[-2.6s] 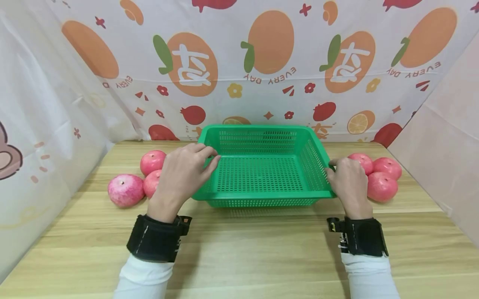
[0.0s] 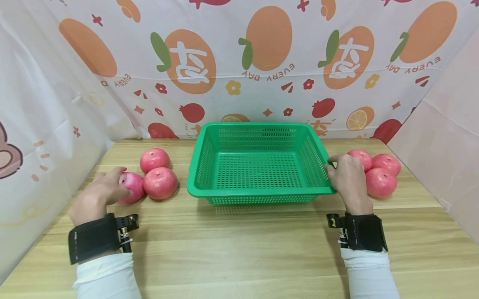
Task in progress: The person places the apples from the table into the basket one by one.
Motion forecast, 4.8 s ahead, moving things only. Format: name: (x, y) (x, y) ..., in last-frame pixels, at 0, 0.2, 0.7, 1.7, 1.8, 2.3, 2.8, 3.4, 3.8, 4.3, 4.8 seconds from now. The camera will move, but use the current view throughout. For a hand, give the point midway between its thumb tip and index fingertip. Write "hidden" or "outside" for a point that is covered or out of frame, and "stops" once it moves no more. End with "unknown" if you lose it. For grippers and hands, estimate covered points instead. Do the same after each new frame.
mottled pink apple: (128, 188) (128, 188) (129, 187) (128, 187) (127, 184) (126, 161) (135, 162) (147, 154) (157, 146) (163, 145) (173, 139)
left hand: (114, 181) (118, 180) (121, 182) (121, 182) (119, 180) (118, 158) (127, 160) (137, 153) (147, 146) (153, 146) (163, 138)

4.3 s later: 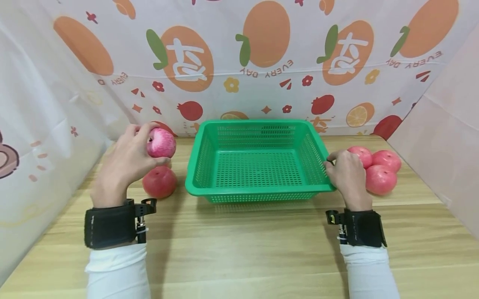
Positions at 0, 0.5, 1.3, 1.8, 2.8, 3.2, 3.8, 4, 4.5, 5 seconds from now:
mottled pink apple: (159, 144) (170, 138) (190, 128) (200, 125) (218, 121) (224, 122) (227, 122) (227, 124) (229, 130) (229, 134)
left hand: (150, 145) (160, 137) (180, 128) (190, 125) (208, 122) (213, 123) (217, 123) (218, 124) (219, 130) (220, 135)

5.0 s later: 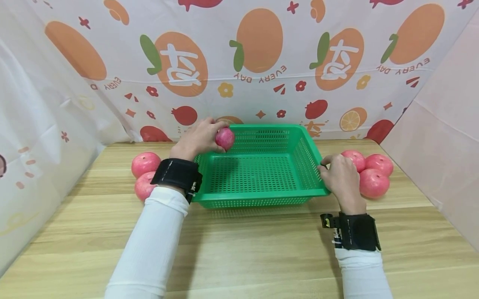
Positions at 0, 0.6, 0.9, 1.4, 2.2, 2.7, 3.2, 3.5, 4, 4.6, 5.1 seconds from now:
mottled pink apple: (223, 139) (222, 145) (223, 146) (222, 148) (219, 152) stops
left hand: (214, 139) (214, 146) (214, 146) (213, 148) (210, 149) (209, 150) (209, 150) (209, 150) (209, 150) (215, 142) (211, 139)

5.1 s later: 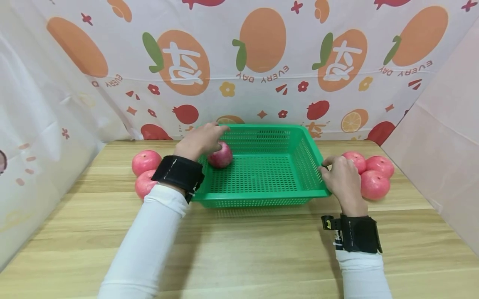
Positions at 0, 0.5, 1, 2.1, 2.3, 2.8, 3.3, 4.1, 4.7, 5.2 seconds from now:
left hand: (213, 138) (210, 138) (200, 134) (172, 141) (168, 146) (161, 153) (158, 158) (152, 170) (154, 181) (154, 184)

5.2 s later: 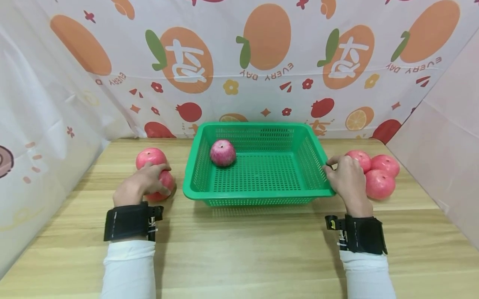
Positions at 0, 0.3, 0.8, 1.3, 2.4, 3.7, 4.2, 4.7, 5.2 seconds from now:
red apple: (158, 184) (157, 185) (160, 182) (163, 178) (171, 156) (181, 141) (188, 141) (195, 139) (208, 136)
left hand: (158, 183) (158, 182) (159, 179) (162, 176) (164, 156) (174, 137) (181, 138) (189, 136) (202, 135)

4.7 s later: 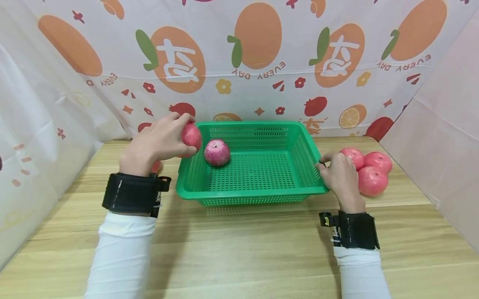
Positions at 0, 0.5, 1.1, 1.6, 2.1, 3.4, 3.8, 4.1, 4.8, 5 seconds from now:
red apple: (187, 139) (200, 136) (208, 134) (214, 133) (217, 132) (228, 134) (231, 135) (234, 135) (237, 138) (238, 138)
left hand: (181, 136) (194, 135) (202, 134) (207, 134) (211, 133) (222, 134) (224, 135) (227, 135) (231, 138) (231, 139)

